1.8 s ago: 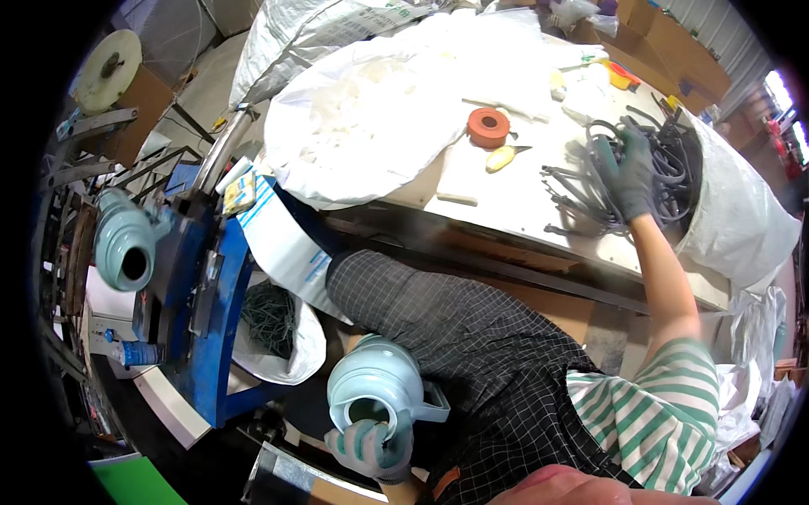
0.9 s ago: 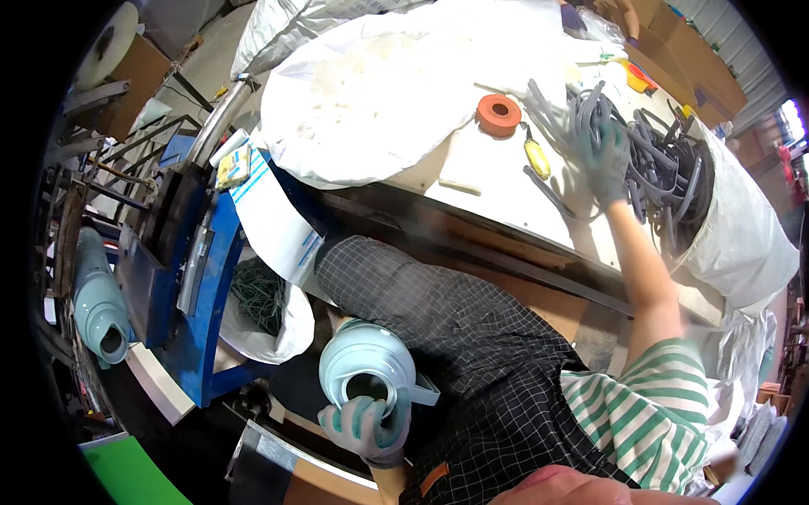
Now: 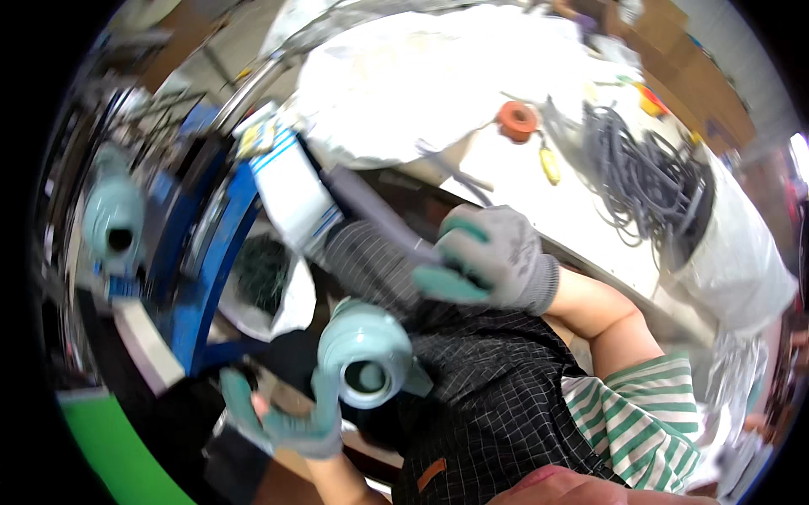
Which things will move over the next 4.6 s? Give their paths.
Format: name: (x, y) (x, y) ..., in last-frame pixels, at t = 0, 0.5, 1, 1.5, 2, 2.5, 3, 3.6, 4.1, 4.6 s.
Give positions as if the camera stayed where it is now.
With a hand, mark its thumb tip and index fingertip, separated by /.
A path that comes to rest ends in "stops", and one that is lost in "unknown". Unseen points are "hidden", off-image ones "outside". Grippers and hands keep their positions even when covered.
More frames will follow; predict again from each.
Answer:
teal plastic thermos shell: (365, 351) (354, 387) (389, 374) (401, 368) (378, 403) (387, 412) (389, 408) (387, 299) (661, 92) (635, 109)
teal plastic thermos shell: hidden hidden hidden (309, 483) (309, 483) (309, 483) (309, 483) (309, 483) (300, 464) (294, 462)
gray curved plastic handle: (373, 208) (184, 329) (222, 363) (241, 345) (224, 336) (244, 358) (244, 354) (179, 303) hidden hidden
left hand: (306, 370)/(256, 374) (227, 406)/(223, 395) (250, 396)/(269, 386) (275, 385)/(297, 377) (281, 437)/(306, 422) (368, 485)/(344, 467) (417, 461)/(391, 461) (266, 414)/(225, 416) (300, 453)/(289, 459) (312, 475)/(309, 487)
right hand: (432, 272)/(455, 258) (387, 427)/(331, 407) (432, 413)/(358, 339) (421, 407)/(375, 374) (362, 363)/(321, 311) (342, 363)/(289, 308) (318, 349)/(292, 325) (498, 190)/(479, 172) (683, 93)/(667, 83) (440, 271)/(426, 218)

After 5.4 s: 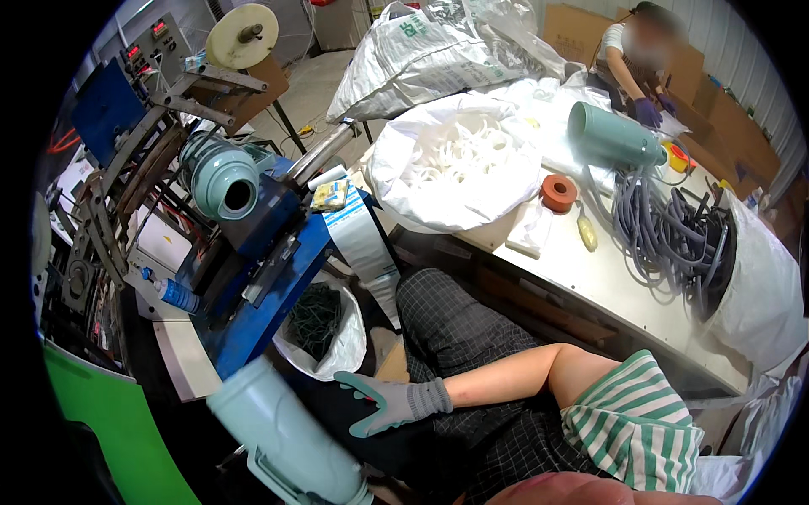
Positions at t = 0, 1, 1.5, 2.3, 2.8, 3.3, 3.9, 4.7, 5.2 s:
teal plastic thermos shell: (288, 439) (378, 381) (388, 386) (405, 398) (310, 346) (412, 374) (418, 376) (388, 387) (382, 384)
left hand: (307, 431)/(308, 417) (387, 412)/(369, 405) (390, 431)/(372, 419) (449, 431)/(428, 409) (360, 371)/(288, 370) (461, 398)/(389, 361) (445, 386)/(397, 363) (409, 398)/(378, 397) (378, 396)/(353, 384)
right hand: (356, 429)/(338, 377) (380, 421)/(347, 379) (385, 432)/(353, 401) (427, 428)/(386, 397) (339, 373)/(303, 340) (452, 327)/(430, 311) (468, 149)/(479, 143) (418, 411)/(388, 391) (403, 407)/(387, 397)

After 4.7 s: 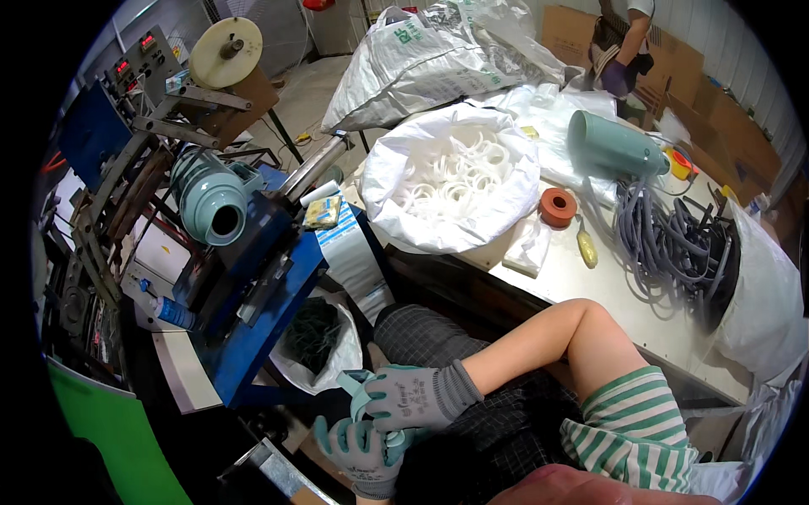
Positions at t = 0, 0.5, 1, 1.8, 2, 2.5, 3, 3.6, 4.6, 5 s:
teal plastic thermos shell: (383, 414) (378, 411) (386, 398) (405, 414) (405, 414) (405, 414) (405, 414) (396, 400) (407, 400) (426, 277)
white strip of barcode labels: (350, 256) (350, 256) (350, 256) (363, 265) (363, 258) (357, 251) (360, 270) stops
small blue and white barcode sticker: hidden hidden hidden (405, 288) (405, 288) (401, 290) (357, 395) (356, 412) (361, 365) hidden
left hand: (402, 429)/(371, 427) (372, 426)/(348, 415) (370, 418)/(365, 407) (367, 314)/(373, 304) (388, 311)/(348, 273) (385, 297)/(379, 289) (365, 400)/(364, 406) (342, 433)/(347, 428) (345, 418)/(318, 411) (277, 294)/(245, 273)
right hand: (410, 442)/(381, 422) (397, 436)/(381, 425) (418, 430)/(392, 416) (404, 298)/(401, 286) (408, 298)/(402, 286) (401, 303)/(394, 291) (476, 352)/(463, 361) (510, 418)/(479, 352) (508, 392)/(474, 338) (556, 332)/(527, 281)

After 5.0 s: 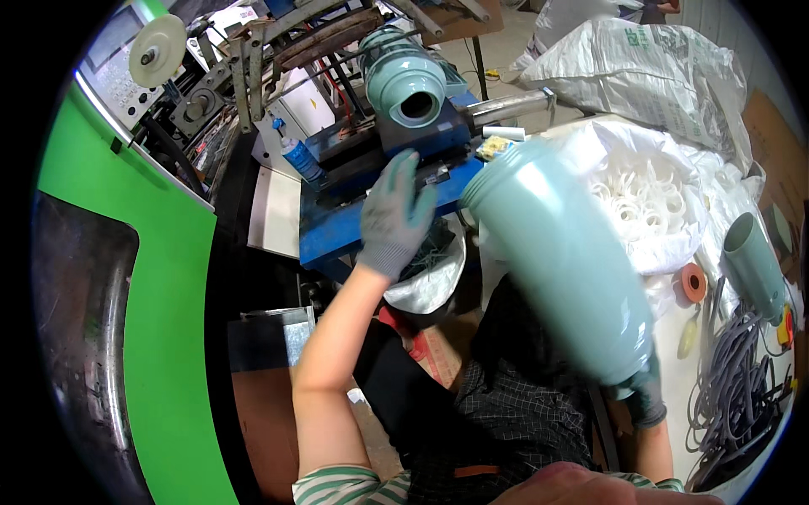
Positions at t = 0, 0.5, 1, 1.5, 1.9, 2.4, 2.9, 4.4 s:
teal plastic thermos shell: (403, 78) (405, 218) (467, 384) (466, 380) (468, 375) (478, 374) (477, 379) (486, 395)
teal plastic thermos shell: (562, 259) (573, 138) (378, 78) (363, 125) stops
left hand: (432, 189)/(412, 153) (428, 322)/(404, 312) (465, 421)/(468, 415) (448, 422)/(444, 419) (455, 411)/(437, 400) (467, 415)/(462, 406) (476, 426)/(466, 413) (447, 309)/(459, 324)
right hand: (626, 381)/(631, 322) (648, 234)/(671, 176) (409, 98)/(450, 57) (428, 139)/(442, 128) (692, 319)/(699, 316) (708, 380)/(715, 381) (705, 372)/(709, 373) (504, 421)/(508, 376)

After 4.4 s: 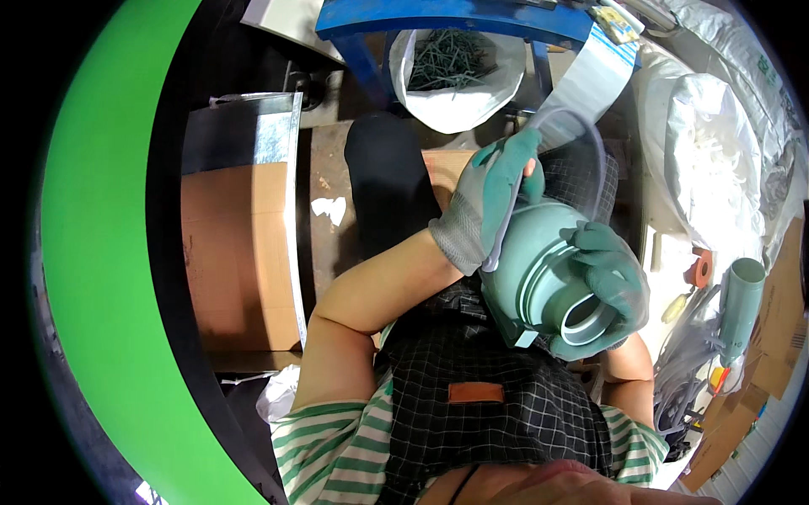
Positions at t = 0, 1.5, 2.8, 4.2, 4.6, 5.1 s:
teal plastic thermos shell: (546, 271) (568, 254) (751, 249) (744, 256) stops
teal plastic thermos shell: hidden (274, 245) (274, 245) (266, 168) (533, 178) (573, 189)
left hand: (526, 140)/(529, 165) (502, 342)/(542, 291) (411, 172)/(415, 132) (265, 216)/(253, 220) (487, 205)/(495, 139) (539, 237)/(549, 204)
right hand: (549, 310)/(577, 259) (563, 174)/(546, 134) (743, 254)/(740, 237) (551, 199)/(563, 164) (576, 180)/(502, 174) (516, 244)/(566, 162)

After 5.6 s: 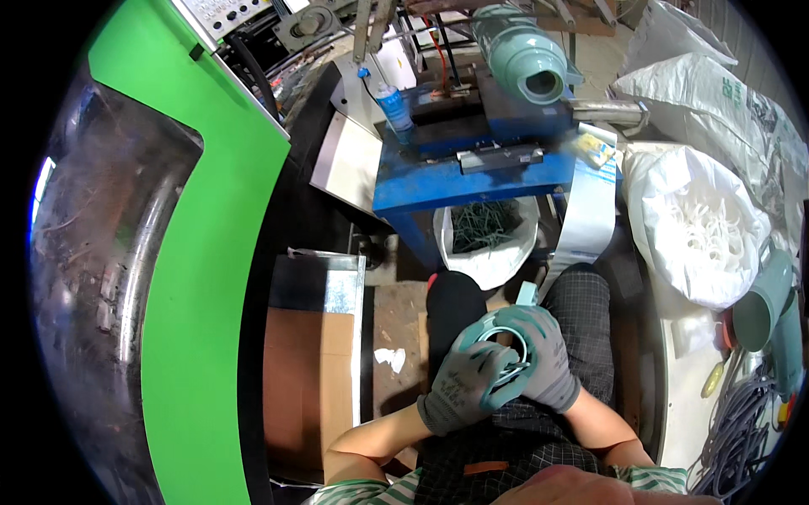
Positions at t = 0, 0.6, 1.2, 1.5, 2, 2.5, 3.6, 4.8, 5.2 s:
teal plastic thermos shell: (508, 343) (523, 356) (501, 248) (534, 330) (544, 347) (530, 355) (529, 308) (514, 325) (514, 325)
left hand: (516, 381)/(515, 356) (524, 398)/(525, 375) (513, 303)/(478, 251) (532, 362)/(517, 301) (544, 367)/(546, 322) (516, 355)/(512, 330) (493, 334)/(491, 310) (514, 272)/(518, 232) (562, 246)/(563, 246)
right hand: (496, 359)/(505, 322) (517, 391)/(512, 337) (497, 290)/(495, 240) (547, 377)/(546, 292) (670, 230)/(673, 228) (537, 313)/(537, 283) (471, 346)/(474, 321) (529, 372)/(544, 334) (605, 304)/(618, 288)

